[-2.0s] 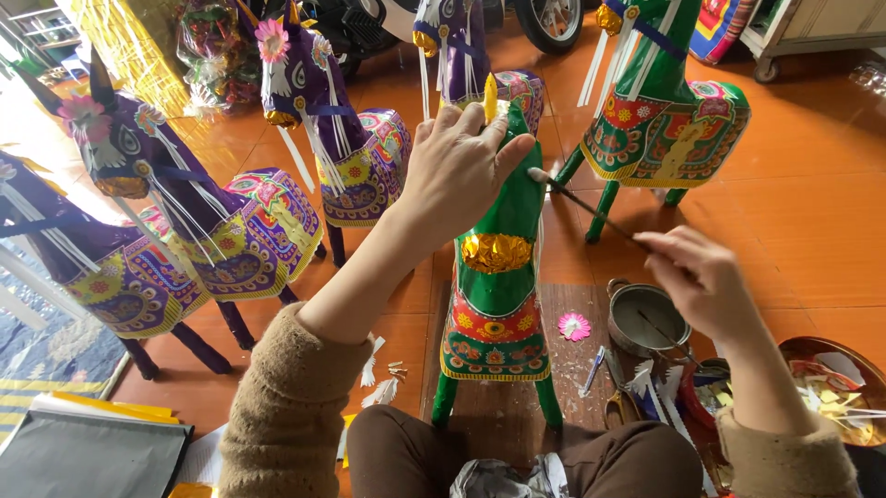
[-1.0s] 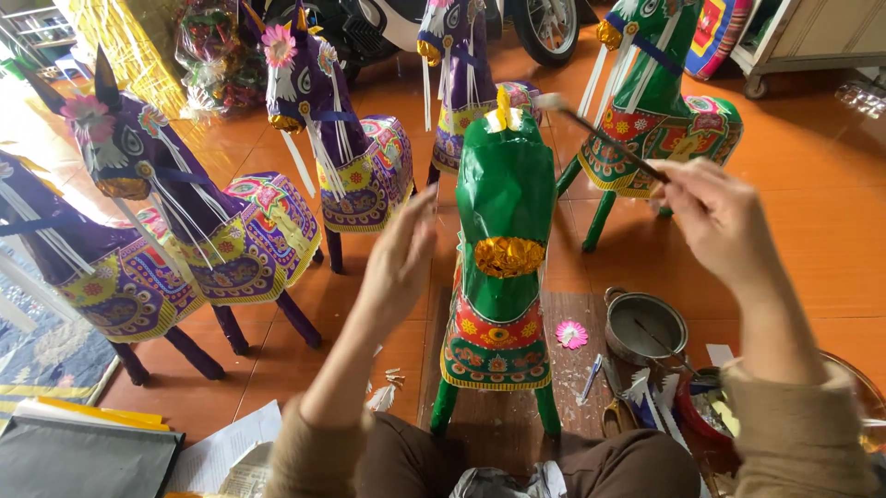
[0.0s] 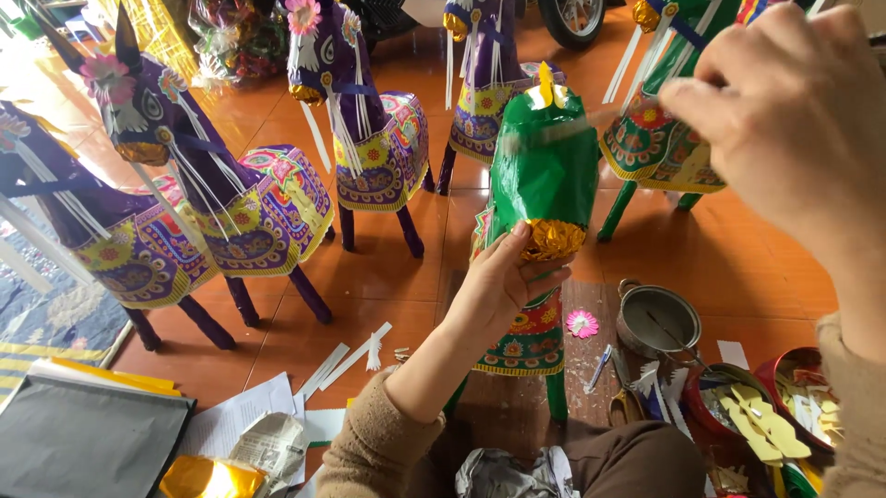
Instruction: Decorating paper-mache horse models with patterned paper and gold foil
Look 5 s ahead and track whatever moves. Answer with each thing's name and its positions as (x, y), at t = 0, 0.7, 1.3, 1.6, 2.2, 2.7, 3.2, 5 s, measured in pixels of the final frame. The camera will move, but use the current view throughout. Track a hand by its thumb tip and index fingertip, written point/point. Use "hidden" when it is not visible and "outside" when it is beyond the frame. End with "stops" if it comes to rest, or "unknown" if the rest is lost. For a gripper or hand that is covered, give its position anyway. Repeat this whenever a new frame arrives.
thin glue brush with white tip: (623, 115) (602, 166) (611, 229) (604, 265) (604, 270) (672, 215) (656, 190) (679, 341)
left hand: (523, 229)/(539, 230) (528, 262)/(505, 223) (499, 236)/(507, 214) (525, 215)/(507, 197) (530, 228)/(532, 212) (534, 234)/(529, 209) (536, 234)/(536, 210) (515, 238)/(529, 216)
right hand: (699, 86)/(676, 88) (570, 171)/(565, 209) (700, 268)/(675, 245) (621, 305)/(611, 290) (624, 318)/(616, 311) (676, 209)/(668, 208) (716, 206)/(689, 191) (704, 362)/(699, 352)

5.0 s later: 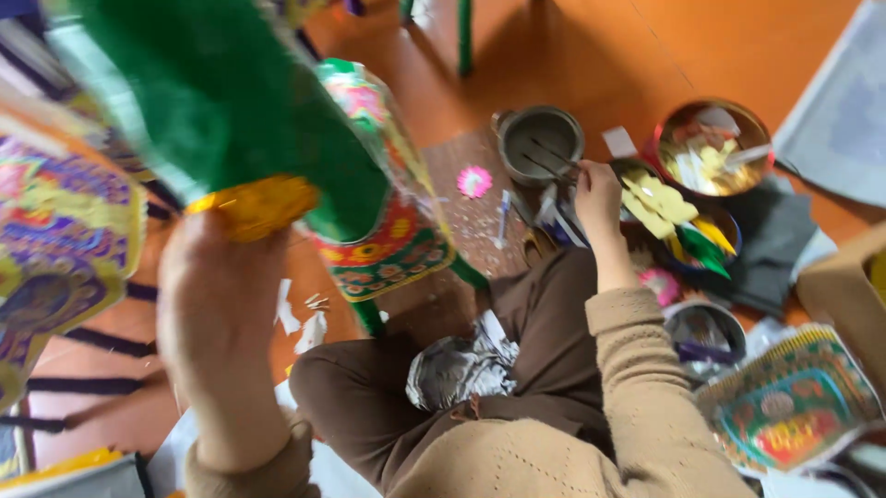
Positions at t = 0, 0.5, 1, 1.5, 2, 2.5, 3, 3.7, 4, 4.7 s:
blue scalloped paper strip: hidden hidden hidden (403, 289) (364, 259) (284, 145) (317, 126) (317, 124) (307, 137) (283, 143)
left hand: (213, 215)/(233, 160) (187, 225)/(210, 158) (381, 311)/(393, 270) (375, 303)/(381, 294) (226, 343)/(241, 322) outside (86, 240)/(108, 228) (255, 144)/(256, 149) (269, 135)/(266, 138) (260, 164)/(257, 158)
right hand: (586, 172)/(579, 163) (560, 227)/(556, 214) (656, 201)/(651, 202) (440, 291)/(423, 275) (559, 164)/(542, 162) outside (567, 50)/(561, 37) (367, 101)/(368, 92) (353, 99)/(352, 97) (354, 89)/(352, 87)

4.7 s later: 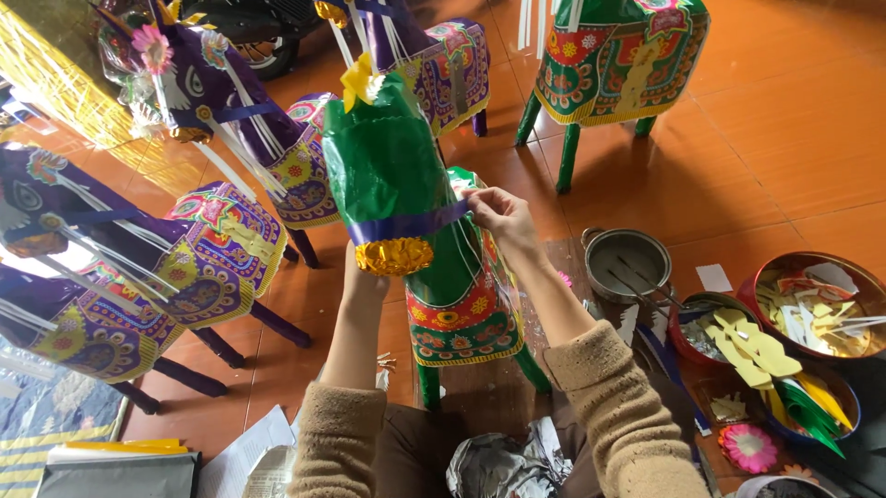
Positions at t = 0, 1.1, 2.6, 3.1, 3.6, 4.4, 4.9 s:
blue scalloped paper strip: (399, 227) (397, 241) (461, 200) (480, 197) (473, 199) (443, 213) (430, 221)
left hand: (377, 238)/(376, 234) (383, 265)/(360, 236) (362, 278)/(358, 266) (374, 278)/(372, 267) (365, 230)/(363, 219) (382, 230)/(386, 219) (379, 243)/(388, 220)
right hand: (463, 198)/(463, 196) (495, 219)/(491, 200) (399, 311)/(368, 282) (407, 311)/(383, 278) (485, 234)/(477, 216) (474, 227)/(451, 192) (456, 233)/(439, 201)

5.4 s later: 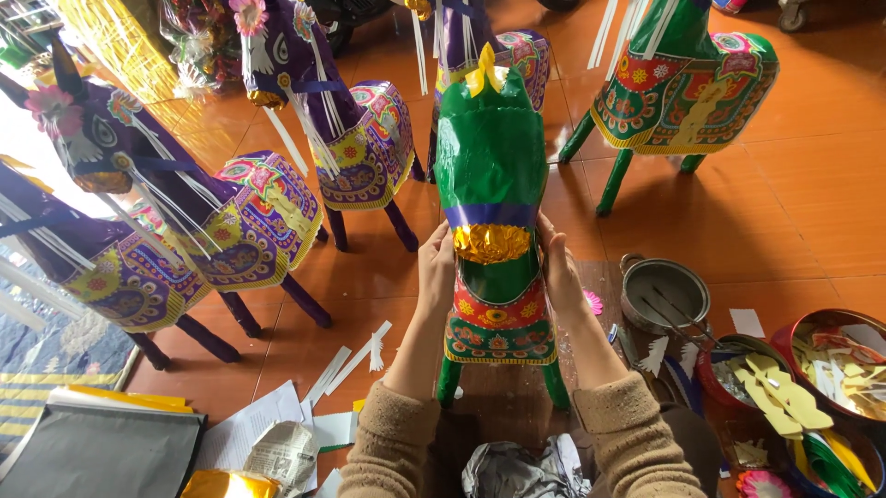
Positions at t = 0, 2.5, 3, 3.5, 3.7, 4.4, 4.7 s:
blue scalloped paper strip: (491, 216) hidden (466, 203) stops
white fringed paper strip: (359, 357) (347, 356) (345, 381) (331, 330) (372, 359) (481, 385) (483, 379)
white fringed paper strip: hidden hidden hidden hidden hidden (603, 345) (630, 287)
left hand: (455, 225)/(466, 210) (378, 336)/(375, 334) (384, 336)/(381, 336) (347, 332)/(342, 319) (385, 356)/(385, 351) (485, 376)/(487, 376) (517, 401)/(516, 400)

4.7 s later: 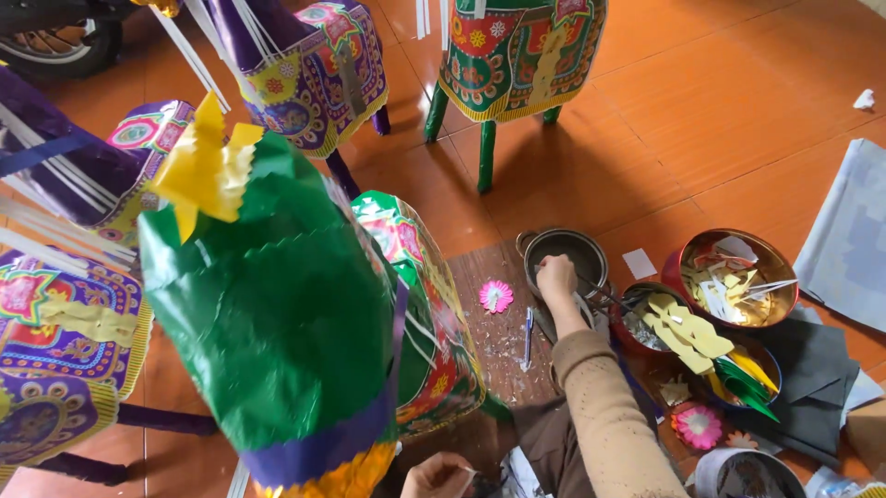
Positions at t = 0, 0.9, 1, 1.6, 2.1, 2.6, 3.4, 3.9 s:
white fringed paper strip: (434, 481) (440, 464) (443, 449) (431, 489) (432, 472) (348, 473) (268, 442) (283, 453)
white fringed paper strip: (543, 271) (505, 356) (494, 394) outside outside outside (394, 465) (386, 488)
left hand: (472, 471)/(470, 470) (445, 459)/(449, 447) (445, 460)/(446, 432) (439, 490)/(435, 457) (435, 496)/(427, 462) (316, 493)/(304, 448) outside/(172, 458) outside/(190, 459)
right hand: (545, 269)/(538, 269) (499, 344)/(496, 335) (479, 389)/(474, 388) outside (443, 478)/(433, 481) (470, 429)/(456, 433) (378, 460)/(367, 390) (374, 460)/(346, 416)

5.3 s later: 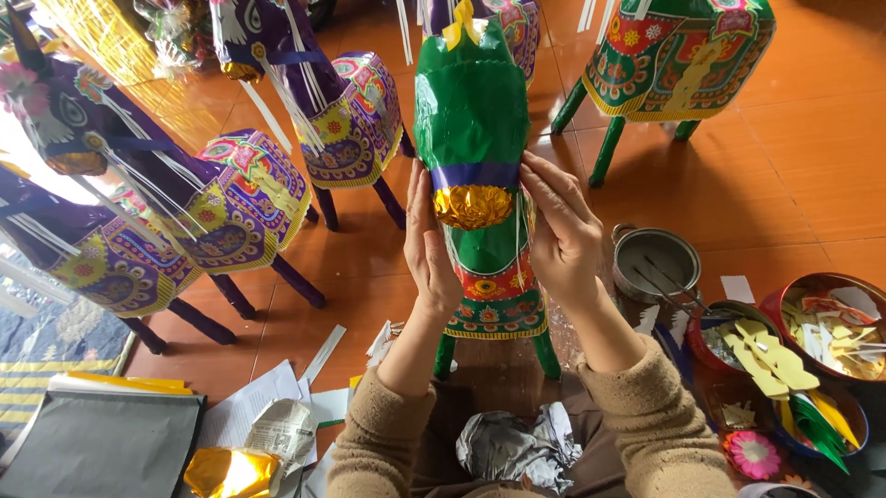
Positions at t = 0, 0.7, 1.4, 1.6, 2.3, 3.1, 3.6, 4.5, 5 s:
white fringed paper strip: (523, 228) (531, 275) stops
left hand: (428, 235)/(424, 175) (405, 229)/(399, 179) (388, 284)/(394, 250) (462, 351)/(475, 350) outside (643, 496)/outside (643, 496)/outside (646, 490)/outside (646, 489)/outside
right hand: (537, 190)/(518, 170) (543, 184)/(526, 167) (590, 277)/(587, 267) (695, 385)/(701, 381) (776, 481)/(776, 485) outside (792, 459)/(795, 435) (828, 419)/(829, 420) (833, 414)/(831, 414)

